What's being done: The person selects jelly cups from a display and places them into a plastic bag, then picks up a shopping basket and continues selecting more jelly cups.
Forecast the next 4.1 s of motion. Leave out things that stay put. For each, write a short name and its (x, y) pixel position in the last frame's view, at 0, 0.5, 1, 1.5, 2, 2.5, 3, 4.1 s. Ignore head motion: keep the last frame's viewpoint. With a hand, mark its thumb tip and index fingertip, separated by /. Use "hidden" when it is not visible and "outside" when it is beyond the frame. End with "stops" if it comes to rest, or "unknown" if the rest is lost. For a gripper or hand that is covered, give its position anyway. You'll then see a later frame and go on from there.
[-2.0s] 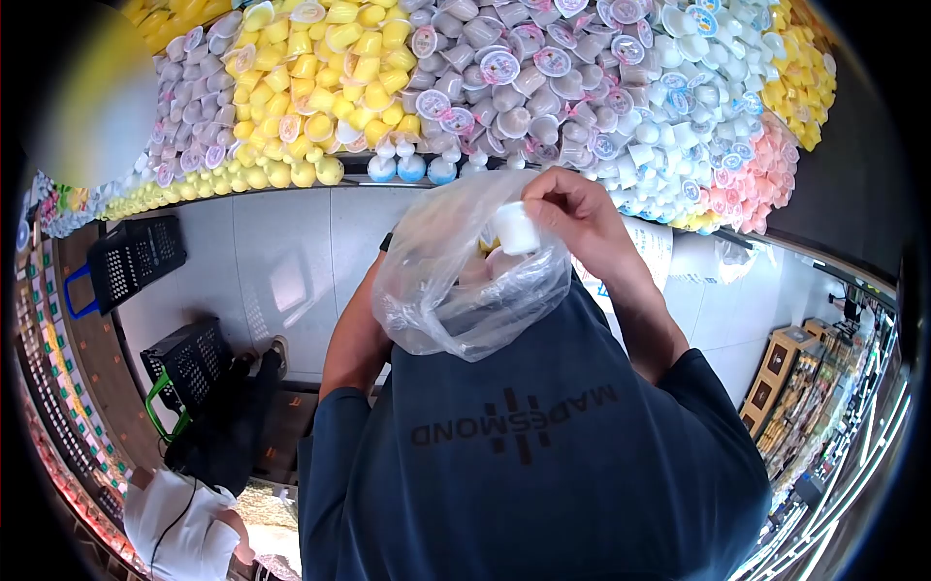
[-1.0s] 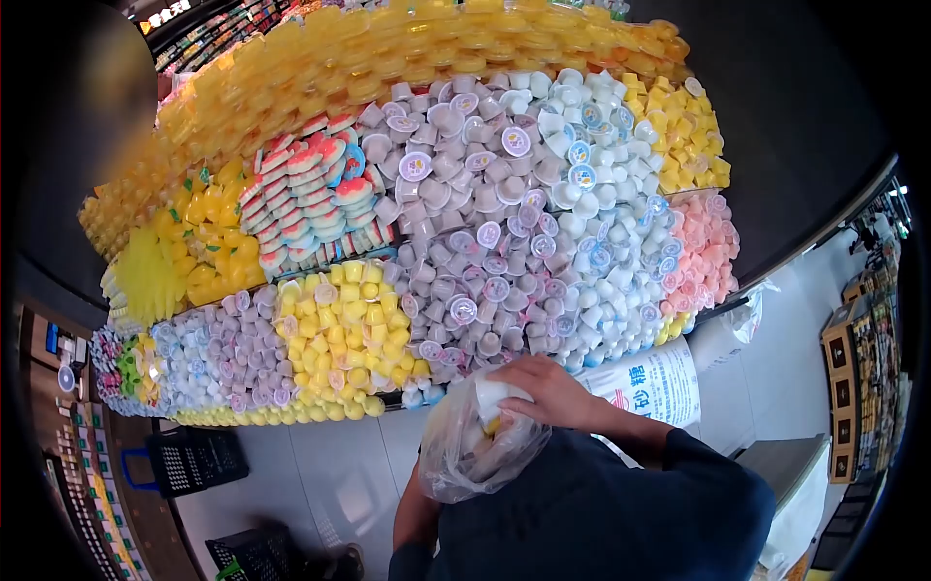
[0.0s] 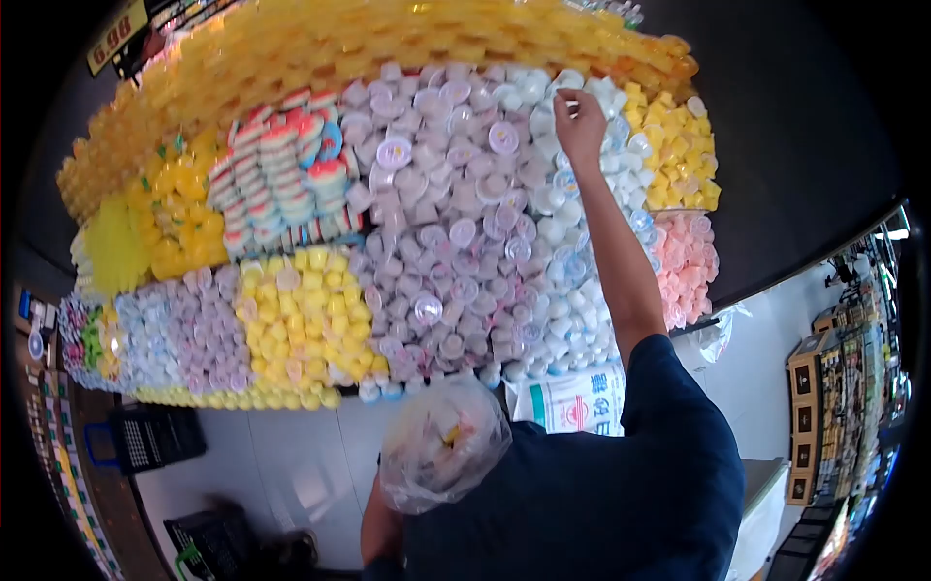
white jelly cup: hidden hidden (453, 428) (509, 341) (607, 111) (581, 68) (561, 71) hidden
right hand: (554, 101)/(559, 95) (466, 443)/(453, 433) (463, 436)/(446, 418) (524, 343)/(501, 311) (589, 110)/(608, 107) (571, 67)/(590, 64) (570, 73)/(567, 65) (478, 445)/(465, 438)

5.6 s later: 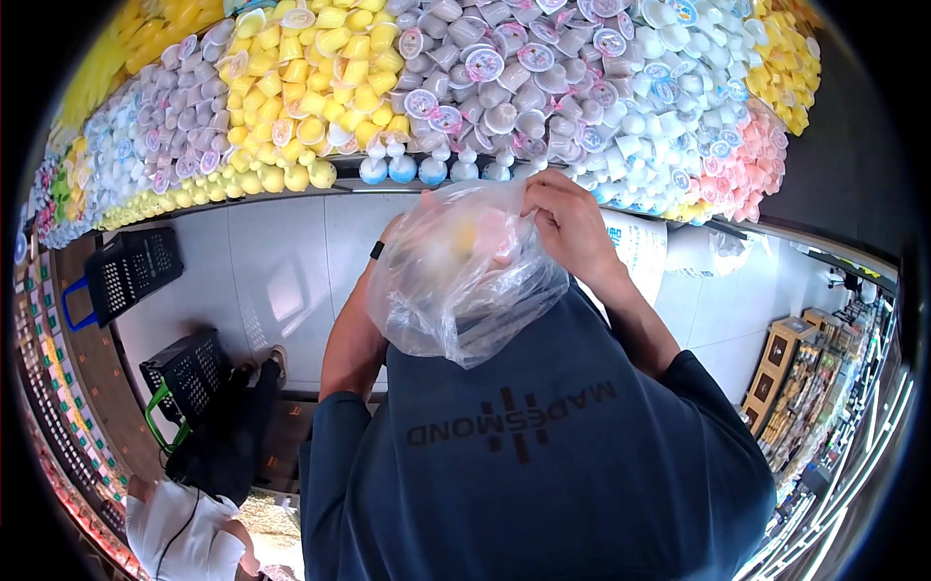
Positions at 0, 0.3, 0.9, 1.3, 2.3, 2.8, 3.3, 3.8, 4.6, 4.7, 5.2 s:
clear plastic bag: (464, 270) (460, 271) (467, 277) (466, 278) (500, 260) (517, 251) hidden hidden hidden hidden hidden
pink jelly cup: hidden hidden hidden hidden (524, 232) (649, 172) (784, 157) hidden hidden hidden hidden
pink jelly cup: hidden hidden hidden hidden hidden (547, 230) hidden hidden hidden (606, 226) (650, 192)
right hand: (542, 211)/(527, 207) (533, 232)/(521, 208) (524, 223)/(526, 212) (534, 217)/(529, 209) (525, 253)/(521, 218) (679, 186)/(647, 141) (776, 146)/(785, 151) (760, 123)/(762, 122) (614, 236)/(610, 224) (612, 232)/(609, 217) (663, 198)/(656, 179)

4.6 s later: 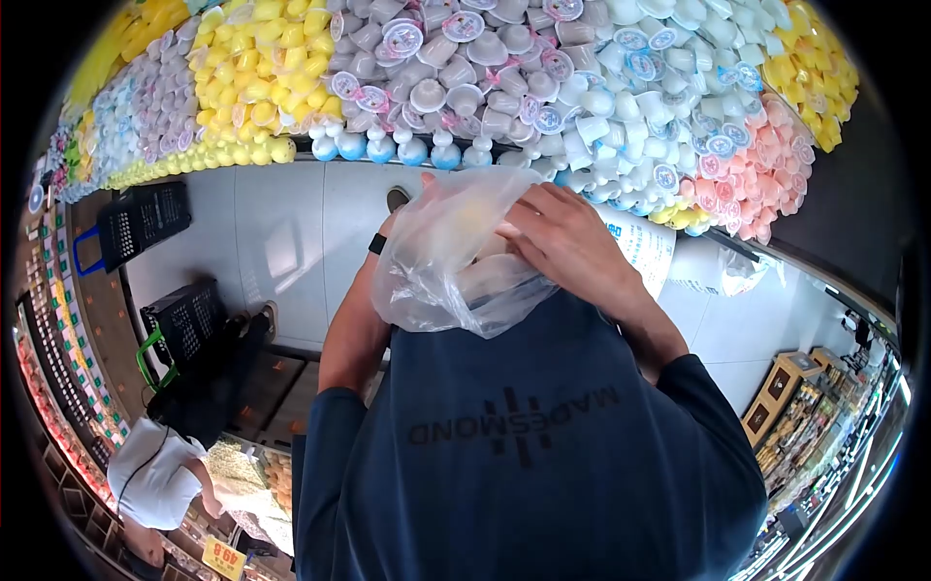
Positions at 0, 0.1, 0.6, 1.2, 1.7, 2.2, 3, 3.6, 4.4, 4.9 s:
clear plastic bag: hidden hidden hidden (532, 248) (534, 244) (514, 234) (496, 233) (489, 227) (327, 239) (302, 243)
pink jelly cup: hidden (510, 221) (577, 182) (825, 197) (804, 203) hidden hidden hidden hidden hidden
yellow jelly cup: hidden hidden hidden (542, 220) (540, 213) (539, 203) (528, 205) (448, 204) (327, 212) (308, 214)
right hand: (518, 234)/(510, 220) (520, 228)/(513, 210) (597, 192)/(591, 167) (825, 199)/(826, 205) (814, 207)/(816, 206) (594, 216)/(591, 203) (533, 243)/(504, 224) (547, 228)/(543, 191) unknown

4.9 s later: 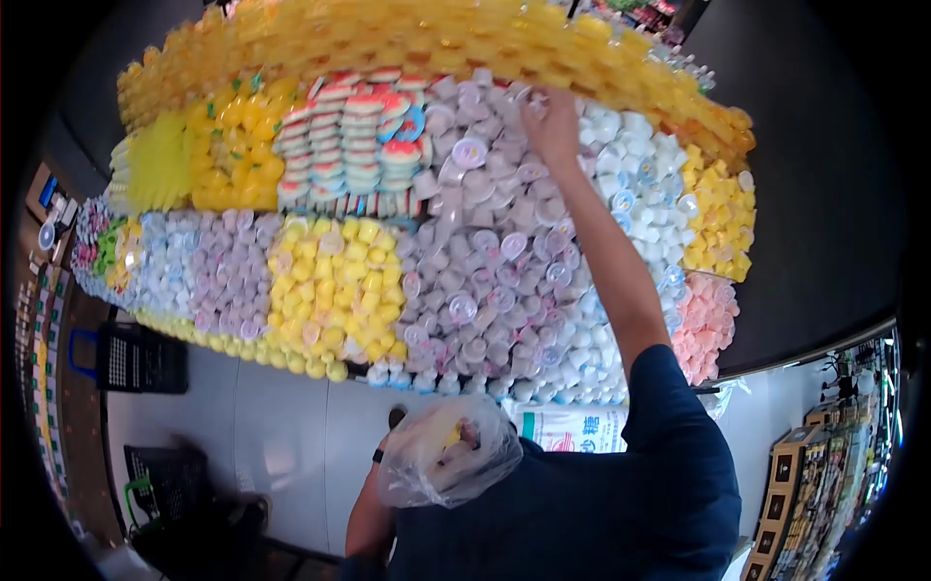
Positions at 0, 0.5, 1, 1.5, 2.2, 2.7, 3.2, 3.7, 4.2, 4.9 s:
clear plastic bag: (448, 452) (432, 456) (426, 459) (445, 456) (435, 454) (427, 448) (423, 451) (430, 446) (452, 445) (516, 442)
small purple jelly cup: hidden hidden (455, 451) (499, 374) (489, 273) hidden hidden hidden hidden hidden
yellow jelly cup: (452, 434) (441, 433) (444, 435) (447, 437) (436, 436) (432, 428) (436, 425) (473, 413) (537, 328) (729, 170)
left hand: (475, 446)/(474, 412) (458, 439)/(460, 414) (455, 440)/(458, 412) (432, 421)/(462, 425) (404, 411)/(446, 419) (403, 403)/(448, 411) (407, 399)/(452, 406) (419, 410)/(451, 408) (473, 457)/(466, 423) (533, 450)/(531, 417)
right hand: (523, 106)/(535, 94) (466, 446)/(456, 437) (462, 463)/(446, 446) (505, 386)/(508, 367) (489, 288)/(505, 266) (476, 345)/(479, 335) (449, 430)/(447, 419) (492, 401)/(470, 392) (561, 331)/(546, 321) (726, 176)/(734, 179)

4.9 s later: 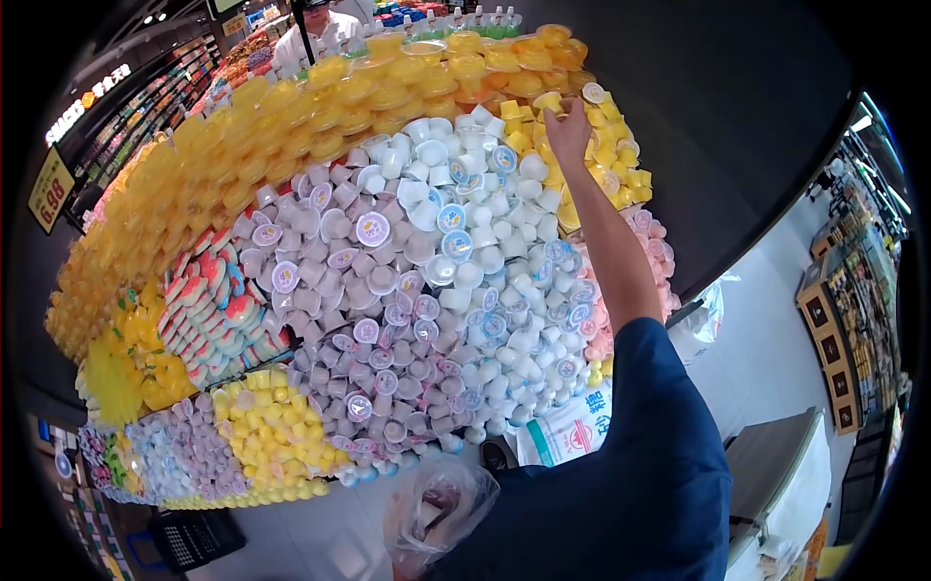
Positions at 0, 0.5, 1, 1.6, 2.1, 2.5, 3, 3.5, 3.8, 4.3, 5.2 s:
clear plastic bag: (438, 511) (442, 497) (402, 517) (395, 525) (390, 517) (393, 514) (394, 515) (399, 521) (400, 522) (408, 523) (389, 534)
white jelly cup: hidden hidden hidden hidden (417, 393) (465, 122) (449, 120) (447, 120) (443, 120) (449, 119) hidden
left hand: (458, 512)/(443, 484) (457, 505)/(455, 480) (387, 504)/(400, 481) (356, 496)/(391, 484) (392, 505)/(397, 484) (351, 511)/(395, 490) (403, 515)/(407, 490) (387, 519)/(413, 495) (419, 525)/(425, 512) (400, 523)/(416, 509) (380, 525)/(382, 497)
right hand: (548, 111)/(561, 108) (553, 142)/(555, 136) (415, 512)/(403, 506) (393, 513)/(383, 497) (417, 393)/(413, 373) (460, 127)/(477, 115) (448, 120)/(451, 113) (443, 123)/(449, 114) (438, 115)/(453, 106) (450, 118)/(455, 109) (406, 538)/(388, 529)

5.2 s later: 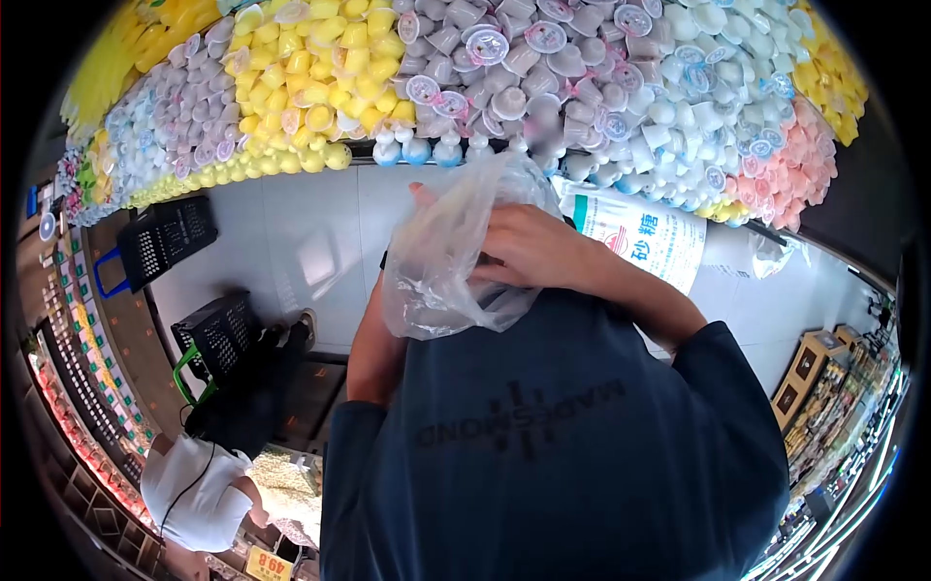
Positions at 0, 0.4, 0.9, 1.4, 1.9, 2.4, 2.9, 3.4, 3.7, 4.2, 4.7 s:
clear plastic bag: (460, 250) (432, 271) (414, 297) (439, 276) (447, 229) (523, 194) (531, 190) (465, 183) (454, 148) (417, 182) (418, 203)
purple jelly cup with pink lid: hidden hidden hidden hidden (476, 164) (704, 101) hidden hidden hidden hidden hidden
left hand: (455, 229)/(474, 182) (428, 240)/(443, 190) (378, 304)/(392, 243) (418, 291)/(412, 233) (428, 243)/(424, 195) (449, 180)/(502, 165) (454, 176)/(503, 167) (388, 196)/(438, 172) (406, 177)/(424, 156) (385, 203)/(406, 165) (409, 216)/(406, 174)
right hand: (476, 264)/(457, 240) (459, 313)/(416, 278) (437, 319)/(417, 297) (429, 278)/(418, 260) (506, 165)/(466, 135) (731, 135)/(705, 95) unknown

